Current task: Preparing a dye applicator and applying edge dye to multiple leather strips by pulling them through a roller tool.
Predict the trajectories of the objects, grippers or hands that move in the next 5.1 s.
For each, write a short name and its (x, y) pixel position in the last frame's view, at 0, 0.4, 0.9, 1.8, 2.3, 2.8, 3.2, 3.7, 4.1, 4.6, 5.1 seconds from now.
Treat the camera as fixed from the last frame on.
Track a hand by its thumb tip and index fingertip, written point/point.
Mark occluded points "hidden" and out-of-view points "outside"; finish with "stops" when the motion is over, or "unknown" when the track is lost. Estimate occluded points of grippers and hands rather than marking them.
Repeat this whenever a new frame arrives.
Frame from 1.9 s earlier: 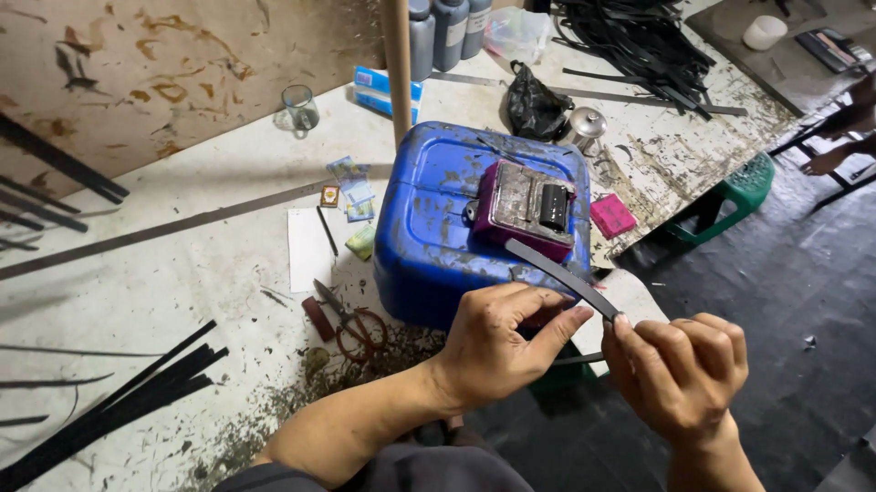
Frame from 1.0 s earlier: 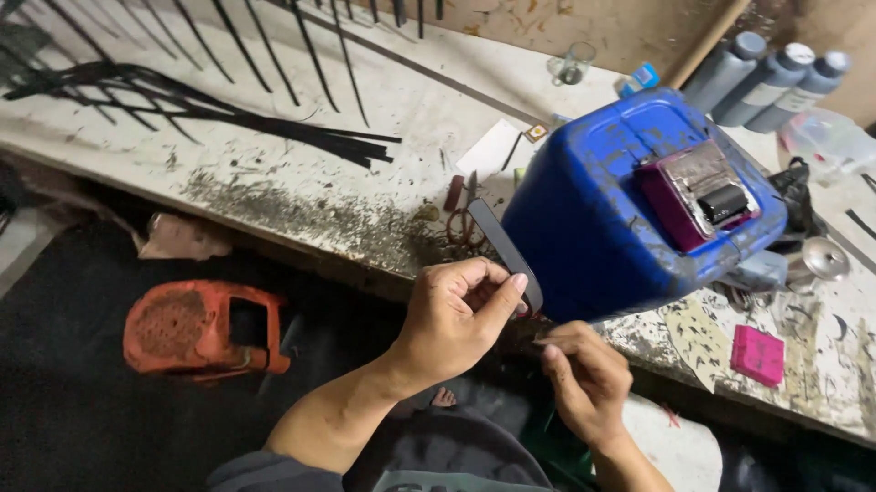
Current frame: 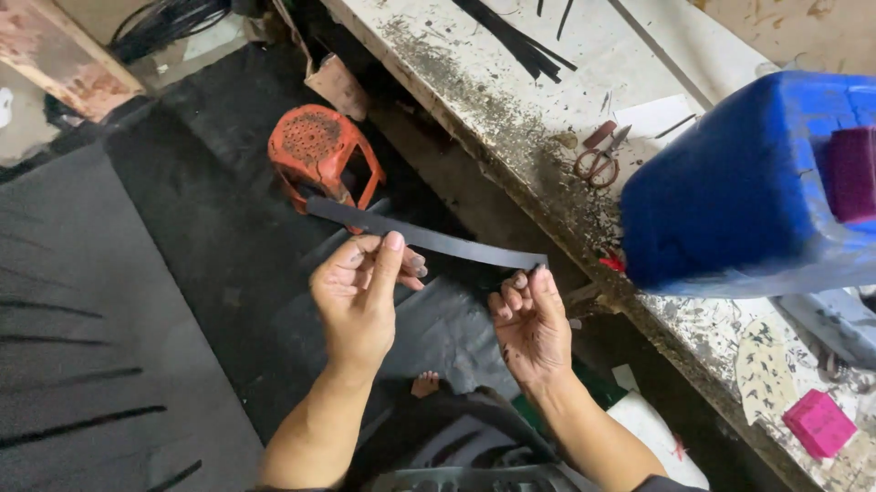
black leather strip: (458, 247) (524, 321) (560, 403) outside outside outside outside outside outside outside outside
left hand: (395, 239)/(408, 252) (548, 335)/(546, 342) (607, 429)/(589, 423) outside outside outside outside outside outside outside outside
right hand: (538, 271)/(535, 276) (564, 317)/(560, 328) (610, 374)/(607, 389) outside outside outside outside outside outside outside outside

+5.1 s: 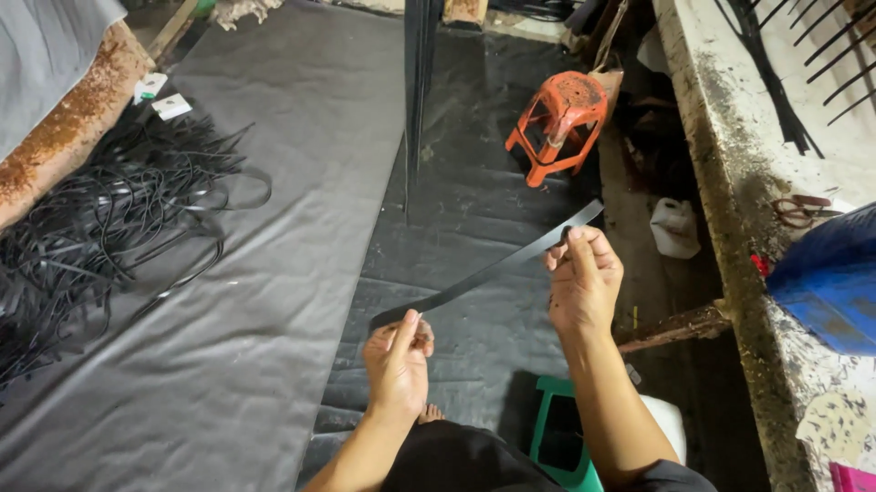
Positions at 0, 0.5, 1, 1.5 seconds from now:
black leather strip: (482, 275) (517, 244) (543, 184) (402, 151)
left hand: (416, 314)/(414, 328) (420, 310)/(425, 315) (414, 303)/(417, 306) (323, 155)/(315, 168)
right hand: (574, 230)/(570, 242) (622, 165)/(621, 170) (624, 105)/(623, 123) (419, 137)/(423, 152)

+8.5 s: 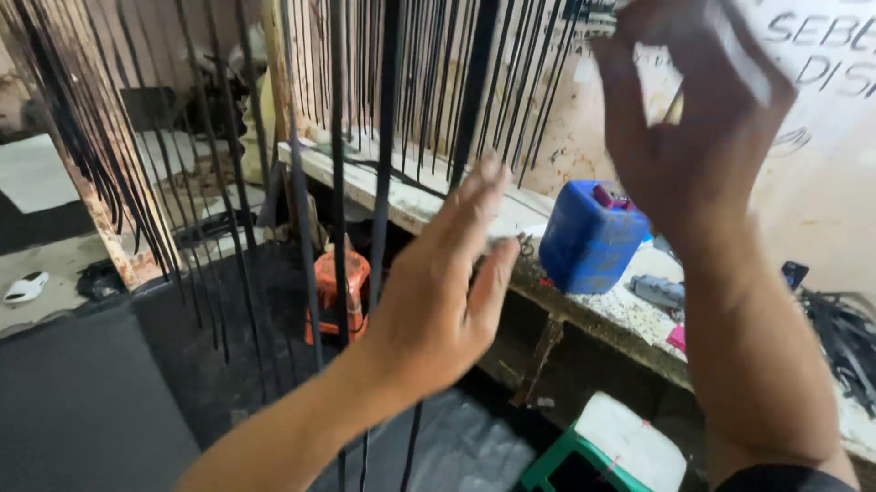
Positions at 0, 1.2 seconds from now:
left hand: (512, 247)/(504, 175) (619, 259)/(614, 244)
right hand: (615, 66)/(626, 84) (638, 260)/(640, 258)

